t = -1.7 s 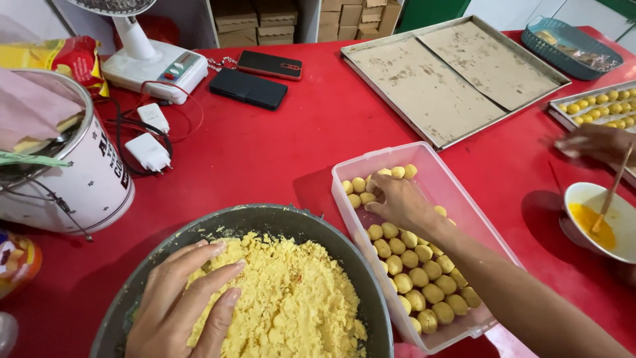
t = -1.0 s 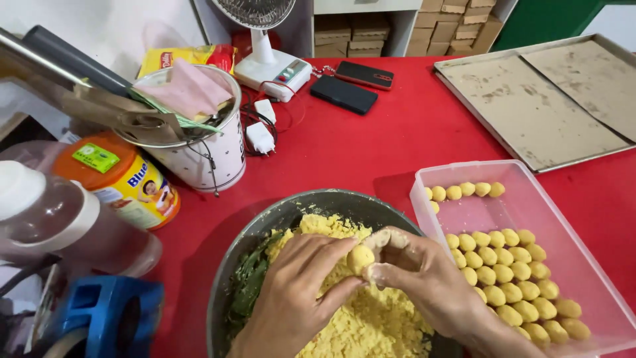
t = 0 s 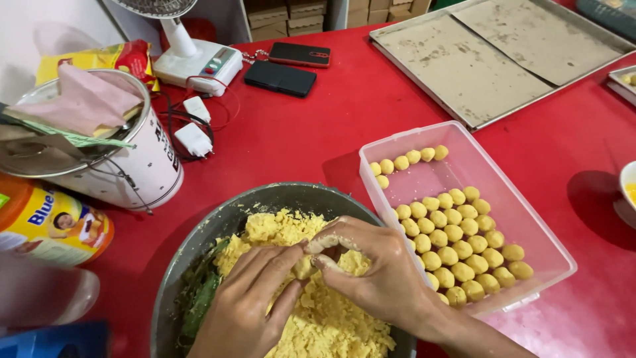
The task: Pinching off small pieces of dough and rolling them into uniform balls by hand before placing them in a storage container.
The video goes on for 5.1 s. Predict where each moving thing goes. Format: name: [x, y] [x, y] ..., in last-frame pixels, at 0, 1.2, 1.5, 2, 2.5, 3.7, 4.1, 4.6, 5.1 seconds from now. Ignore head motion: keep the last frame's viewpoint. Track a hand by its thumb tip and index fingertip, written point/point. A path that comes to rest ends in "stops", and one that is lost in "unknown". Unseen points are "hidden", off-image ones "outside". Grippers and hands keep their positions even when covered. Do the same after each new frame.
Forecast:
yellow dough ball: [304, 265] [319, 250] [331, 240] [339, 239] [351, 240] [360, 255] [335, 258] [355, 259] [322, 258]
left hand: [299, 278]/[302, 250] [305, 287]/[300, 240] [296, 282]/[296, 244] [291, 277]/[296, 241] [288, 279]/[293, 241] [290, 280]/[293, 250] [289, 280]/[292, 250] [287, 280]/[292, 250] [283, 278]/[289, 246]
right hand: [318, 259]/[307, 247] [314, 241]/[296, 246] [333, 217]/[321, 244] [334, 225]/[311, 231] [348, 219]/[321, 232] [347, 205]/[351, 258] [335, 208]/[315, 257] [363, 184]/[349, 273] [321, 236]/[297, 235]

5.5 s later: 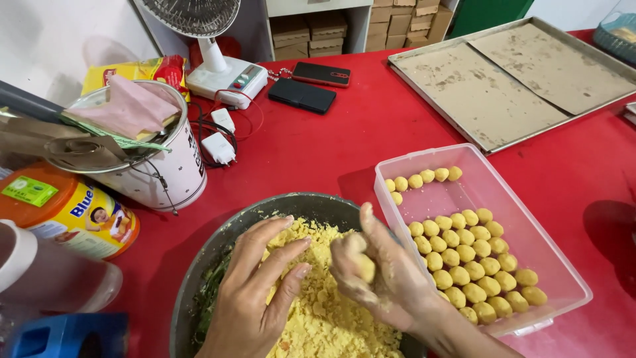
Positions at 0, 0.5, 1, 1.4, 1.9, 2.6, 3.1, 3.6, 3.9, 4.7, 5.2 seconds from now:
yellow dough ball: [364, 267] [352, 252] [347, 251] [374, 253] [362, 260] [408, 194] stops
left hand: [302, 267]/[308, 239] [293, 262]/[302, 238] [294, 261]/[300, 239] [294, 262]/[302, 238] [297, 257]/[305, 234] [295, 253]/[303, 235] [291, 248]/[297, 229] [283, 242]/[288, 223] [267, 237]/[277, 220] [254, 232]/[265, 214] [221, 235]/[238, 216]
right hand: [367, 205]/[371, 277] [353, 218]/[322, 234] [355, 222]/[324, 219] [368, 217]/[365, 263] [349, 244]/[343, 259] [419, 203]/[426, 186] [427, 177]/[426, 172] [354, 298]/[331, 252] [355, 272]/[347, 268] [334, 328]/[310, 327] [254, 332]/[245, 322]

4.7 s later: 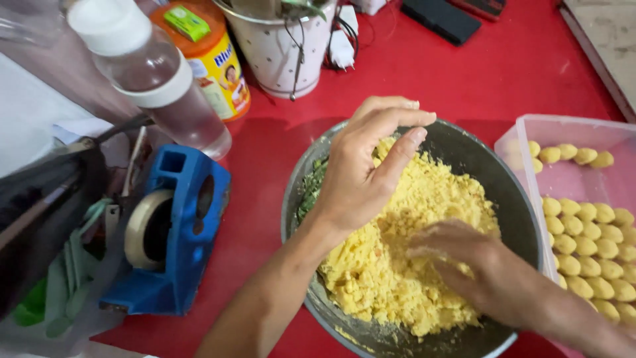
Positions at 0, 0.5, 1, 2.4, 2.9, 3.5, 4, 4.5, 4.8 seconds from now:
small green leaf strip: hidden hidden hidden [347, 282] [420, 172] [414, 196] [355, 148] hidden hidden
left hand: [419, 134]/[430, 121] [406, 119]/[422, 107] [383, 105]/[400, 90] [391, 112]/[406, 102] [428, 184]/[419, 175] [419, 159]/[414, 165] [375, 135]/[368, 138] [350, 156]/[341, 155] [354, 150]/[350, 147]
right hand: [430, 264]/[406, 254] [350, 238]/[340, 226] [379, 156]/[377, 158] [374, 274]/[381, 287] [431, 178]/[425, 179] [418, 177]/[410, 177] [414, 250]/[404, 247] [428, 278]/[410, 283] [426, 300]/[402, 265]

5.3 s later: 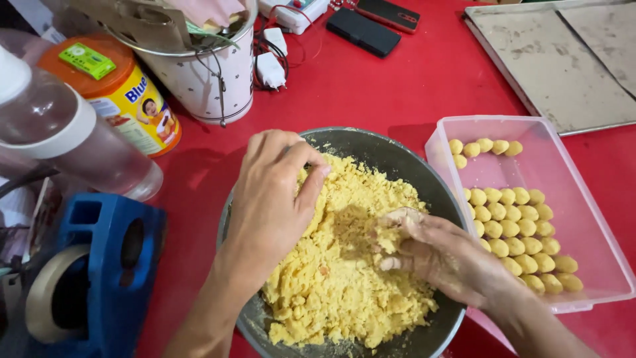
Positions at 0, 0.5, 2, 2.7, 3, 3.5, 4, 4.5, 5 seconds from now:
yellow dough ball: [389, 240] hidden [393, 238] [400, 228] [401, 231] [399, 224] [418, 237] [427, 242] [434, 241]
left hand: [326, 170]/[319, 169] [337, 173]/[327, 169] [333, 169]/[331, 170] [335, 169]/[329, 167] [335, 170]/[329, 167] [334, 171]/[329, 167] [337, 171]/[333, 170] stops
right hand: [411, 226]/[382, 223] [384, 320]/[364, 275] [406, 224]/[389, 222] [394, 238]/[380, 222] [390, 238]/[379, 226] [393, 222]/[376, 204] [414, 199]/[409, 243] [416, 195]/[423, 252] [413, 189]/[428, 250]

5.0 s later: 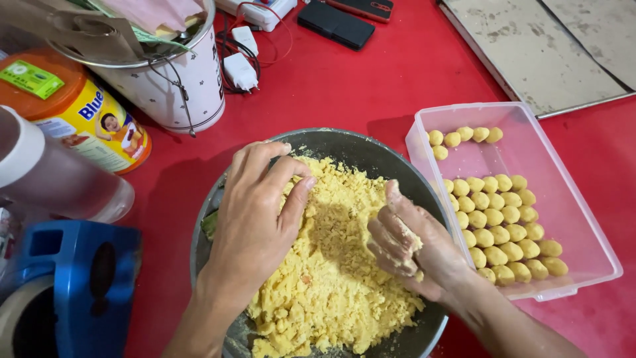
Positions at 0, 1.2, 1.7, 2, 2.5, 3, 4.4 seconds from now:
yellow dough ball: [410, 242] [393, 241] [394, 241] [411, 241] [386, 236] [413, 239] [389, 246]
left hand: [310, 180]/[305, 179] [312, 182]/[307, 178] [312, 182]/[307, 178] [314, 182]/[307, 178] [313, 184]/[308, 179] [313, 184]/[309, 180] [320, 189]/[318, 186]
right hand: [386, 189]/[406, 251] [382, 221]/[362, 234] [386, 215]/[364, 220] [400, 177]/[414, 250] [383, 195]/[348, 232] [404, 186]/[410, 253] [360, 225]/[338, 219]

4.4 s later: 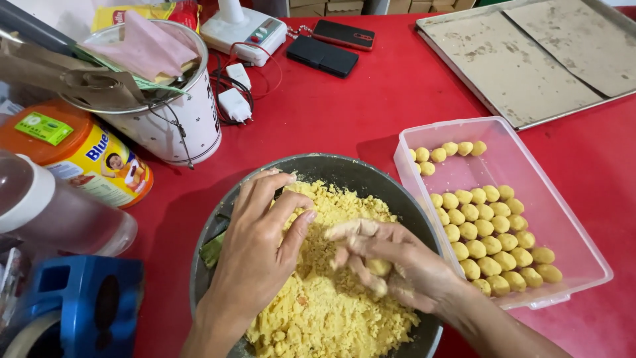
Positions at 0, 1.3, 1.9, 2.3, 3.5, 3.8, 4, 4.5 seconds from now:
yellow dough ball: [378, 264] [340, 231] [335, 224] [351, 238] [342, 227] [329, 223] [330, 222] [339, 228]
left hand: [309, 214]/[307, 211] [346, 252]/[341, 217] [342, 244]/[334, 211] [358, 257]/[356, 212] [349, 243]/[351, 207] [341, 242]/[338, 203] [340, 243]/[339, 206] [352, 249]/[345, 208]
right hand: [349, 245]/[329, 240] [357, 236]/[352, 224] [371, 223]/[355, 221] [371, 222]/[363, 226] [364, 241]/[353, 242] [365, 230]/[355, 221] [363, 230]/[362, 222] [359, 239]/[355, 224]

